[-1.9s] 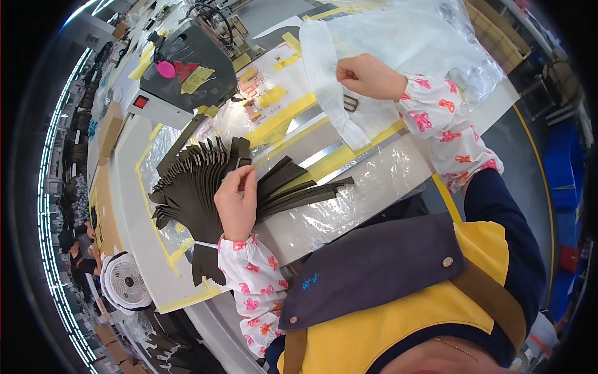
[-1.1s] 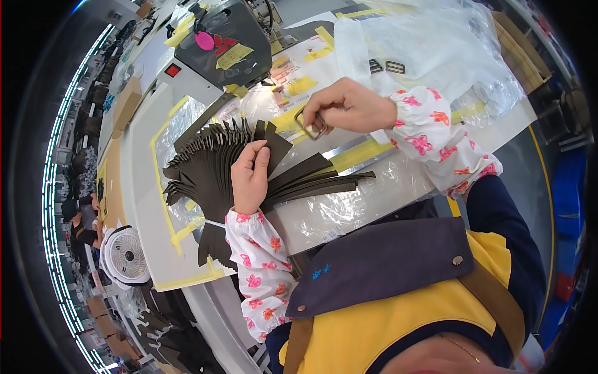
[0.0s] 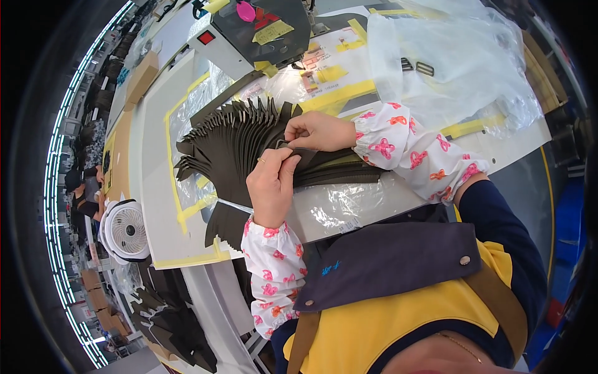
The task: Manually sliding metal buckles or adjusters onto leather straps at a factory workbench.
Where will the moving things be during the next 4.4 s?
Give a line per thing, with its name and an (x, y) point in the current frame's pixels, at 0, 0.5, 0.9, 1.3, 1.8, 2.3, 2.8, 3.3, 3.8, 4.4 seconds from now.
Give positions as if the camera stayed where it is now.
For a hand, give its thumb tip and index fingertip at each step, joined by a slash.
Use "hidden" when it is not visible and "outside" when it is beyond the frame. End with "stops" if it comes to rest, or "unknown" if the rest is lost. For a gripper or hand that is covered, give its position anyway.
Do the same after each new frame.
metal slider buckle: (283, 147) (280, 152) (290, 147) (290, 128) hidden hidden hidden hidden hidden hidden
metal slider buckle: (425, 68) (425, 68) (425, 68) (421, 64) (372, 83) (302, 148) (285, 145) (285, 147) (296, 124) hidden
left hand: (295, 157)/(289, 153) (278, 157)/(273, 158) (292, 142)/(286, 134) (318, 150)/(315, 144) (297, 138)/(292, 131) (297, 144)/(291, 134) (279, 154)/(276, 155) (285, 154)/(272, 137) (290, 132)/(286, 120) (318, 149)/(313, 144)
right hand: (291, 147)/(294, 143) (290, 157)/(291, 148) (317, 118)/(318, 114) (421, 68)/(424, 62) (373, 80)/(371, 82) (297, 136)/(295, 139) (290, 147)/(294, 143) (297, 148)/(295, 142) (399, 60)/(398, 54) (406, 65)/(405, 57)

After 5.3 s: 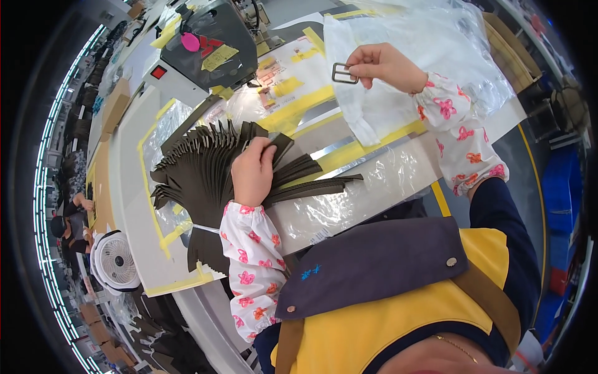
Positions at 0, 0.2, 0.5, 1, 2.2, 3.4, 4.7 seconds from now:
metal slider buckle: (345, 74) (308, 105) (276, 152) (287, 158) (242, 176) (247, 145) hidden
metal slider buckle: hidden (363, 69) (363, 69) (363, 69) (363, 69) (361, 57) (260, 164)
left hand: (273, 154)/(269, 148) (268, 155)/(266, 152) (262, 150)/(260, 150) (252, 157)/(255, 152) (240, 179)/(236, 182) (281, 170)/(276, 167) (250, 163)/(250, 156)
right hand: (351, 69)/(353, 72) (311, 103)/(313, 101) (281, 154)/(281, 151) (286, 152)/(283, 149) (253, 175)/(255, 168) (366, 57)/(366, 53) (256, 158)/(255, 163)

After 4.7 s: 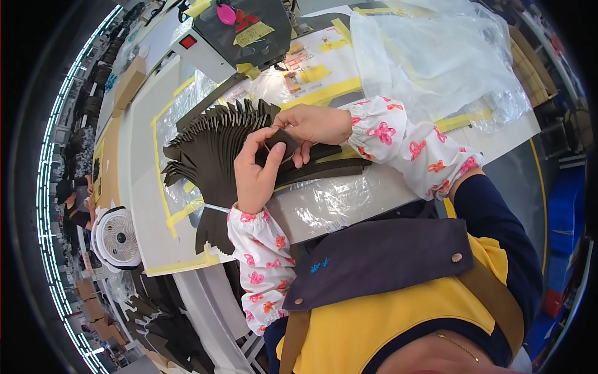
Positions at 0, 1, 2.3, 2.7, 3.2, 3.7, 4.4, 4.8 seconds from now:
bundle of dark olive straps: (220, 159) (221, 156) (234, 154) (234, 154) (224, 157) stops
metal slider buckle: (283, 145) (272, 159) (280, 125) hidden hidden hidden hidden hidden
metal slider buckle: hidden hidden (371, 87) (364, 86) (368, 50) (335, 102) (329, 134) (320, 125)
left hand: (273, 143)/(274, 136) (269, 162)/(262, 161) (354, 111)/(350, 99) (331, 124)/(326, 116) (297, 145)/(295, 143) (304, 151)/(300, 150) (304, 154)/(301, 151) (288, 140)/(287, 136)
right hand: (279, 139)/(277, 144) (278, 157)/(281, 155) (373, 62)/(368, 57) (364, 93)/(369, 82) (376, 49)/(373, 47) (330, 104)/(332, 105) (329, 133)/(329, 131) (318, 123)/(317, 125)

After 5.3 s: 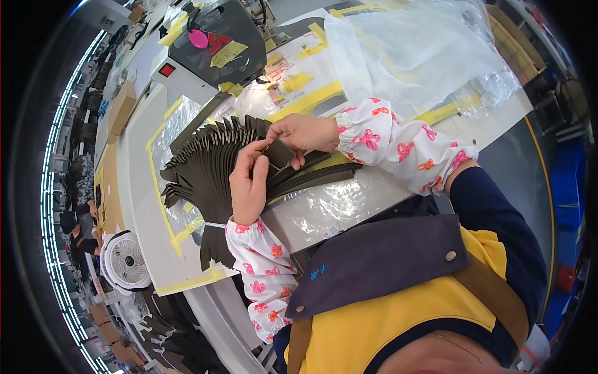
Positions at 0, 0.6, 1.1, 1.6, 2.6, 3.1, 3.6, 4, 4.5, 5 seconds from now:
bundle of dark olive straps: (213, 175) (212, 177) (214, 175) (227, 177) stops
metal slider buckle: (279, 157) (259, 164) (268, 162) hidden hidden hidden hidden hidden hidden hidden
white wrapping sheet: (406, 56) (406, 56) (406, 56) (392, 67) outside outside outside outside (450, 6) (450, 6)
clear plastic bag: (491, 86) (491, 86) (491, 86) (491, 86) (491, 86) (491, 86) (491, 86) (491, 86) (491, 86) (483, 50)
left hand: (266, 158)/(265, 149) (255, 172)/(250, 175) (266, 164)/(258, 156) (355, 108)/(340, 83) (297, 69)/(290, 66) (333, 79)/(328, 73) (343, 85)/(339, 77) (363, 77)/(358, 74) (362, 92)/(358, 82) (359, 187)/(360, 174)
right hand: (273, 152)/(269, 150) (266, 162)/(272, 162) (267, 148)/(267, 146) (411, 65)/(401, 32) outside outside outside outside (475, 83)/(472, 74) (450, 60)/(450, 49)

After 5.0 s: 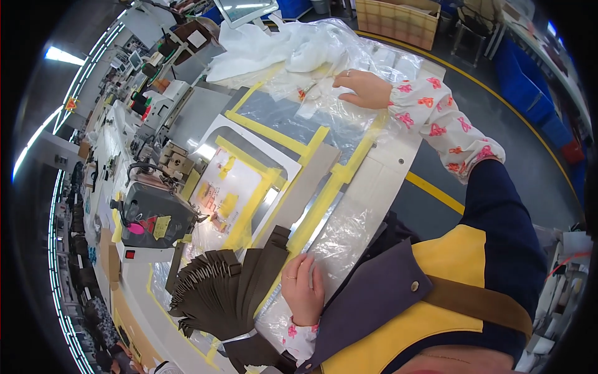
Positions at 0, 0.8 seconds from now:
clear plastic bag: (364, 61) (316, 10)
left hand: (317, 268)/(311, 259) (329, 268)/(326, 262)
right hand: (341, 96)/(336, 85) (290, 18)/(292, 19)

